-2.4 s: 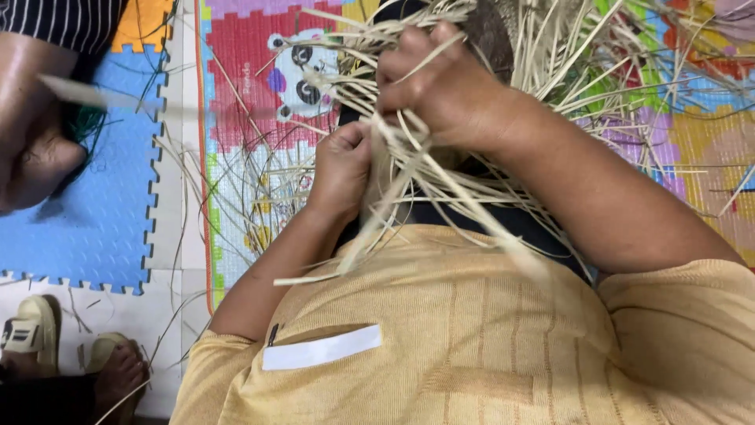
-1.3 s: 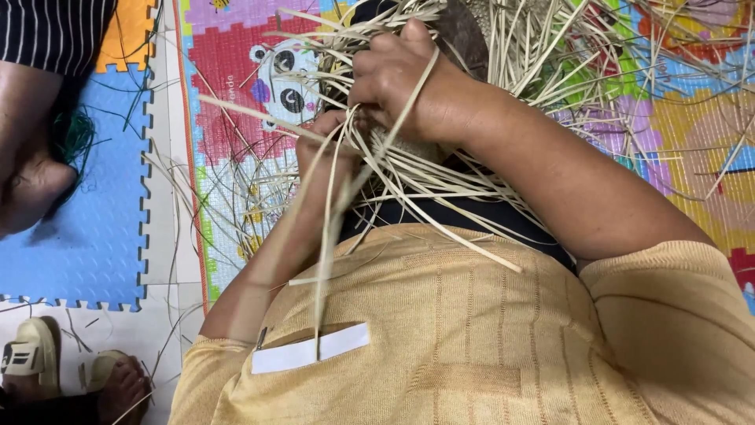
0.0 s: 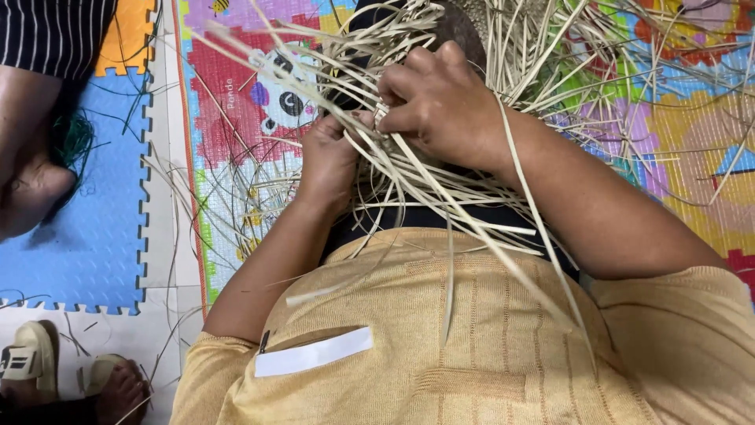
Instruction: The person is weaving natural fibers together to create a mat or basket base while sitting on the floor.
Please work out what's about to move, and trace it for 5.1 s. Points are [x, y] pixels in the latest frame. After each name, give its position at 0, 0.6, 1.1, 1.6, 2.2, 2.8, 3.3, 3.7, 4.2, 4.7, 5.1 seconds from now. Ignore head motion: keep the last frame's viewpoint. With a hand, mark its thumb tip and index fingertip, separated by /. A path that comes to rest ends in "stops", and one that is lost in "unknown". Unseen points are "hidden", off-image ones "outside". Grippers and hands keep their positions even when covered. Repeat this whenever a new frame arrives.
partly woven straw basket: [427, 112] [428, 113] [429, 110] [427, 102] [420, 111] [411, 112] stops
left hand: [369, 122]/[370, 120] [368, 122]/[362, 120] [374, 125]/[375, 120] [380, 108]/[373, 114] [233, 111]/[259, 106] [217, 189]/[226, 191] [220, 189]/[225, 189] [225, 188]/[231, 191] [234, 186]/[242, 189] [238, 186]/[245, 186] [244, 187]/[251, 187]
right hand: [398, 124]/[378, 128] [367, 116]/[368, 110] [353, 104]/[367, 110] [373, 164]/[375, 175] [422, 199]/[412, 200] [544, 221]/[529, 220] [624, 194]/[615, 192] [639, 183]/[638, 173] [619, 181]/[611, 179] [565, 123]/[574, 137] [564, 135]/[566, 146]

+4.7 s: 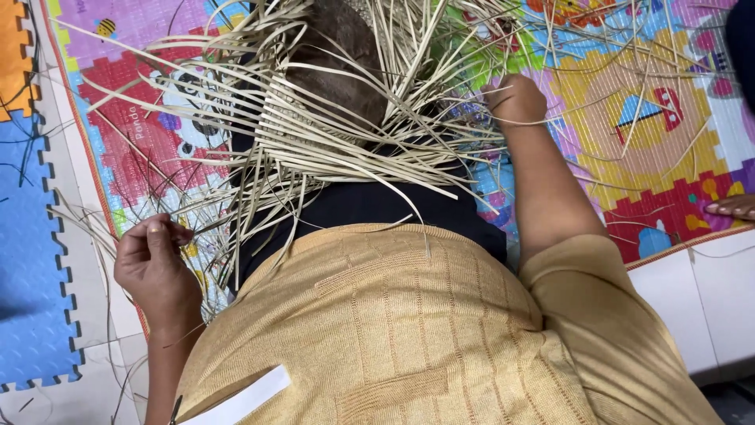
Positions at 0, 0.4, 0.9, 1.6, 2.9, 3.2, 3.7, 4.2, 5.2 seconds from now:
long thin straw strip: hidden hidden [481, 102] [545, 127] [332, 140] [307, 198] [313, 136] [309, 147] [298, 178]
left hand: [155, 223]/[164, 220] [162, 222]/[170, 221] [170, 222]/[180, 217] [167, 222]/[175, 219] [252, 179]/[253, 185] [294, 213]/[285, 222] [152, 255]/[152, 258] [12, 383]/[11, 385] [293, 194]/[288, 180]
right hand: [490, 88]/[502, 100] [493, 100]/[497, 110] [497, 103]/[501, 110] [546, 102]/[549, 99] [376, 130]/[374, 137] [323, 190]/[313, 189] [485, 28]/[470, 35] outside [313, 182]/[308, 176]

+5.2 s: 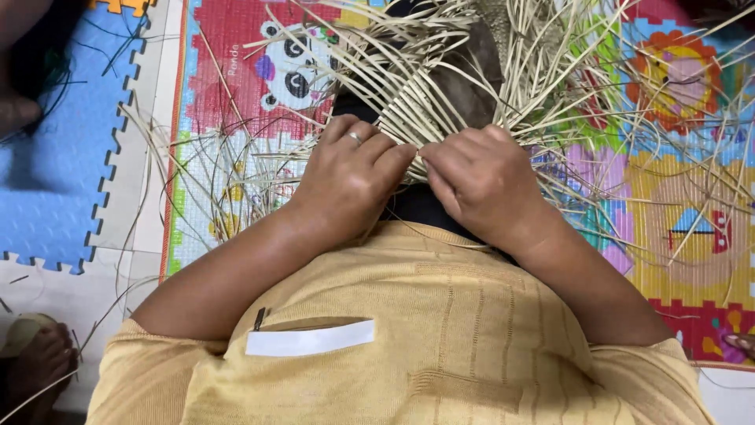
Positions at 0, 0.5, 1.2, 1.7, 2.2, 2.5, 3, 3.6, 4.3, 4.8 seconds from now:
long thin straw strip: [419, 151] [420, 102] [452, 113] [475, 121] [549, 91] [429, 80] [390, 99] [380, 118] [374, 130] [370, 136]
left hand: [410, 162]/[411, 149] [179, 118]/[192, 112] [254, 117]/[268, 127] [461, 152]/[459, 153] [333, 135]/[330, 147] [335, 111]/[331, 120] [358, 126]/[354, 135] [317, 195]/[316, 201] [304, 213]/[304, 223] [301, 220]/[299, 231]
right hand: [429, 160]/[426, 154] [650, 80]/[643, 74] [619, 83]/[614, 91] [492, 91]/[493, 82] [753, 66]/[720, 41] [532, 57]/[516, 65] [419, 79]/[419, 82] [440, 60]/[433, 60] [435, 63]/[435, 61] [433, 63]/[435, 60]

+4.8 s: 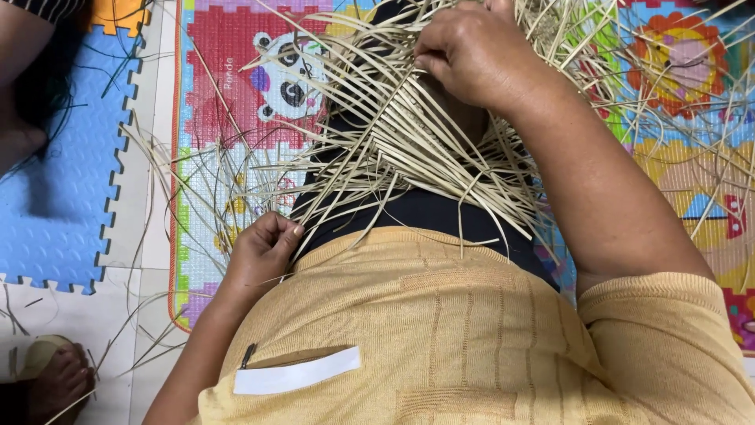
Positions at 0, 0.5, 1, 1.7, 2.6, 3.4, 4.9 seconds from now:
partly woven straw basket: [431, 112] [434, 110] [434, 101] [437, 95] [434, 77] [418, 104] [426, 108]
left hand: [300, 229]/[298, 240] [286, 178]/[268, 161] [392, 96]/[370, 97] [390, 83]/[385, 84] [402, 102]/[383, 103] [380, 106]/[376, 104] [386, 103]/[376, 119]
right hand: [423, 64]/[425, 61] [423, 67]/[424, 63] [421, 62]/[423, 59] [433, 31]/[437, 35] [485, 91]/[472, 108] [460, 86]/[456, 86] [393, 81]/[387, 77]

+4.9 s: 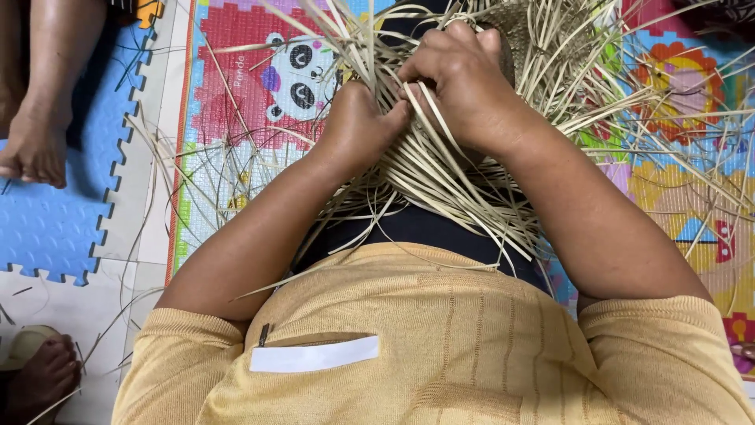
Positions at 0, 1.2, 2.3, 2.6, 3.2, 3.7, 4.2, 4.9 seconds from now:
left hand: [404, 112]/[392, 126] [405, 110]/[401, 119] [413, 94]/[410, 95] [413, 95]/[401, 94] [406, 96]/[405, 96] [410, 98]/[401, 95] [410, 90]/[401, 89] [402, 88]/[403, 84]
right hand: [414, 91]/[409, 86] [395, 80]/[397, 78] [425, 71]/[418, 70] [431, 76]/[415, 81] [431, 89]/[433, 104] [403, 83]/[416, 89] [425, 102]/[420, 104] [430, 60]/[440, 50]

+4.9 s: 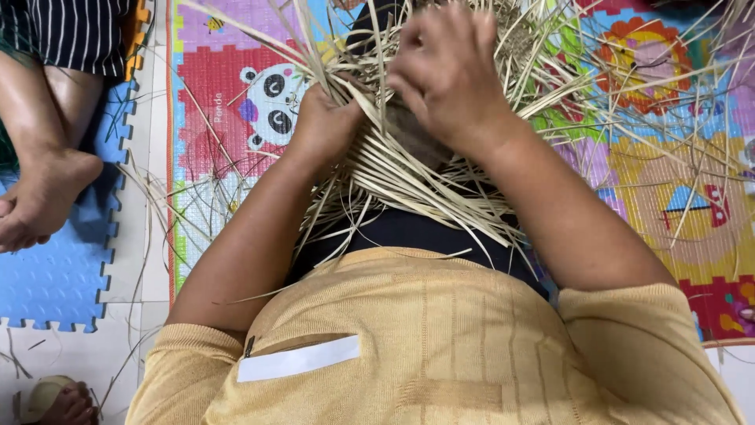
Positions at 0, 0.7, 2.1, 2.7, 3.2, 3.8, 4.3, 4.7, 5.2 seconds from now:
partly woven straw basket: [415, 116] [408, 122] [399, 125] [391, 128] stops
left hand: [367, 103]/[368, 99] [350, 90]/[354, 93] [291, 131]/[298, 130] [343, 140]/[339, 144] [343, 143]/[344, 152] [343, 143]/[346, 151] [341, 143]/[347, 148] [344, 141]/[347, 152] [347, 145]/[350, 147]
right hand: [384, 74]/[391, 63] [392, 105]/[387, 100] [431, 177]/[425, 183] [390, 133]/[394, 133] [386, 123]/[399, 123] [393, 133]/[399, 119] [398, 141]/[400, 120] [396, 127]/[375, 109] [341, 136]/[339, 133]

